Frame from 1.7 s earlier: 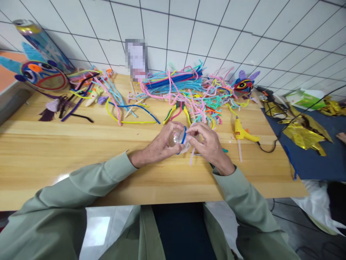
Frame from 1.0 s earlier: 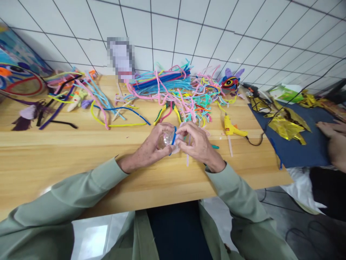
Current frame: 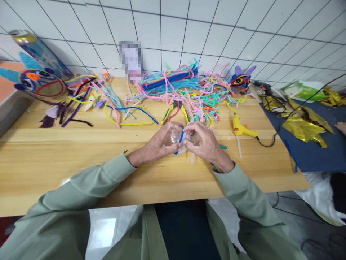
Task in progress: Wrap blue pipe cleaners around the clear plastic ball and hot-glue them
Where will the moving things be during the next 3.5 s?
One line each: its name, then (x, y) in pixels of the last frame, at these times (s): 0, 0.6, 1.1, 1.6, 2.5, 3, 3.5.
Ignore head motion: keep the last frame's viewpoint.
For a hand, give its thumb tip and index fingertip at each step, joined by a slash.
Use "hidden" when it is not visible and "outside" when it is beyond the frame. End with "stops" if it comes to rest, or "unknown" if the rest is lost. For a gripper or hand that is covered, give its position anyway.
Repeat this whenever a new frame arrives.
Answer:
left hand: (182, 144)/(181, 133) (181, 147)/(183, 133) (182, 146)/(183, 134) (182, 148)/(182, 127) (182, 141)/(179, 129) (179, 139)/(176, 127) (177, 138)/(177, 126)
right hand: (186, 140)/(182, 133) (185, 141)/(180, 129) (186, 140)/(181, 130) (185, 143)/(180, 129) (181, 145)/(178, 130) (178, 146)/(176, 127) (180, 144)/(176, 135)

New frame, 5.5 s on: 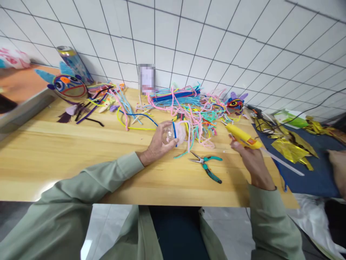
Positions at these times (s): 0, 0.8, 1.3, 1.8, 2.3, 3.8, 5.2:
clear plastic ball wrapped with blue and pale pink pipe cleaners: (174, 133) (176, 137) (177, 138) stops
left hand: (177, 140)/(172, 125) (179, 143)/(176, 128) (179, 145)/(177, 129) stops

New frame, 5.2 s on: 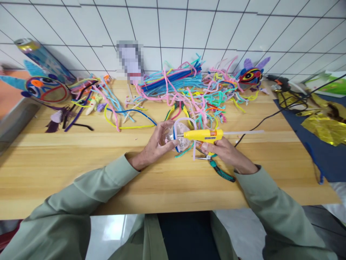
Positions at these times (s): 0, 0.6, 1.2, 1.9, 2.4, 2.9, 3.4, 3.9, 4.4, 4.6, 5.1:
clear plastic ball wrapped with blue and pale pink pipe cleaners: (176, 136) (175, 135) (176, 136) (177, 137) (177, 138) (176, 138) (175, 140) (178, 141) (178, 143) (179, 144) (181, 146)
yellow hot glue gun: (204, 136) (256, 121) (252, 124) stops
left hand: (178, 143)/(173, 125) (179, 142)/(174, 124) (181, 144)/(177, 126) (182, 146)/(179, 126) (182, 146)/(179, 127) (181, 145)/(178, 127) (179, 142)/(176, 130) (181, 147)/(178, 131) (182, 152)/(181, 133) (183, 154)/(182, 133) (183, 154)/(188, 139)
right hand: (199, 145)/(197, 149) (256, 129)/(253, 122) (182, 134)/(183, 133) (179, 130)/(181, 127) (181, 131)/(183, 128) (180, 131)/(182, 128) (179, 133)/(180, 130) (190, 131)/(189, 129) (186, 125)/(189, 118) (185, 122)/(188, 116) (186, 122)/(184, 116)

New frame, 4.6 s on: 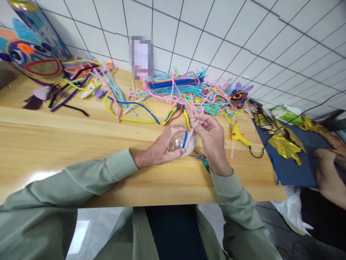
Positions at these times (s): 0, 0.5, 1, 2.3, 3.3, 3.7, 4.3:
left hand: (183, 151)/(187, 131) (183, 151)/(192, 137) (183, 150)/(190, 137) (185, 152)/(189, 136) (185, 154)/(189, 138) (184, 154)/(190, 139) (183, 148)/(188, 141)
right hand: (190, 123)/(193, 118) (189, 123)/(187, 117) (191, 138)/(190, 128) (189, 135)/(188, 129) stops

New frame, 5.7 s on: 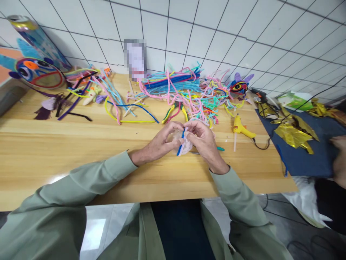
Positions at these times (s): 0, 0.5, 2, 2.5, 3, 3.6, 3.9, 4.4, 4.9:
clear plastic ball wrapped with blue and pale pink pipe cleaners: (181, 141) (180, 141) (181, 140) (179, 137) (177, 134) (177, 133) (175, 131) (175, 129) (178, 132)
yellow hot glue gun: (240, 126) (240, 126) (240, 126) (240, 126) (240, 126) (239, 125) (243, 124) (210, 136) (206, 135)
left hand: (184, 141)/(183, 133) (184, 142)/(182, 133) (183, 145)/(183, 130) (181, 143)/(180, 126) (179, 142)/(178, 124) (179, 143)/(178, 125) (180, 140)/(177, 121) (179, 134)/(174, 118) (182, 137)/(178, 122)
right hand: (185, 133)/(183, 127) (184, 133)/(183, 127) (185, 133)/(184, 129) (192, 134)/(190, 131) (207, 163)/(206, 148) (243, 135)/(241, 127) (246, 132)/(245, 126) (204, 143)/(203, 142) (200, 145)/(198, 140)

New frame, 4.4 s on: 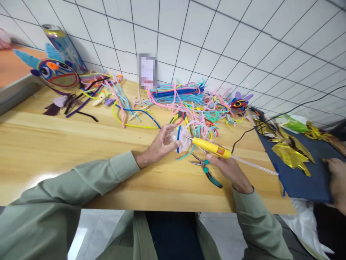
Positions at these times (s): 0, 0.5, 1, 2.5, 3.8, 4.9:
yellow hot glue gun: (211, 148) (206, 145) (205, 147) (204, 146) stops
left hand: (181, 143)/(177, 127) (183, 146)/(180, 131) (183, 148)/(181, 132) stops

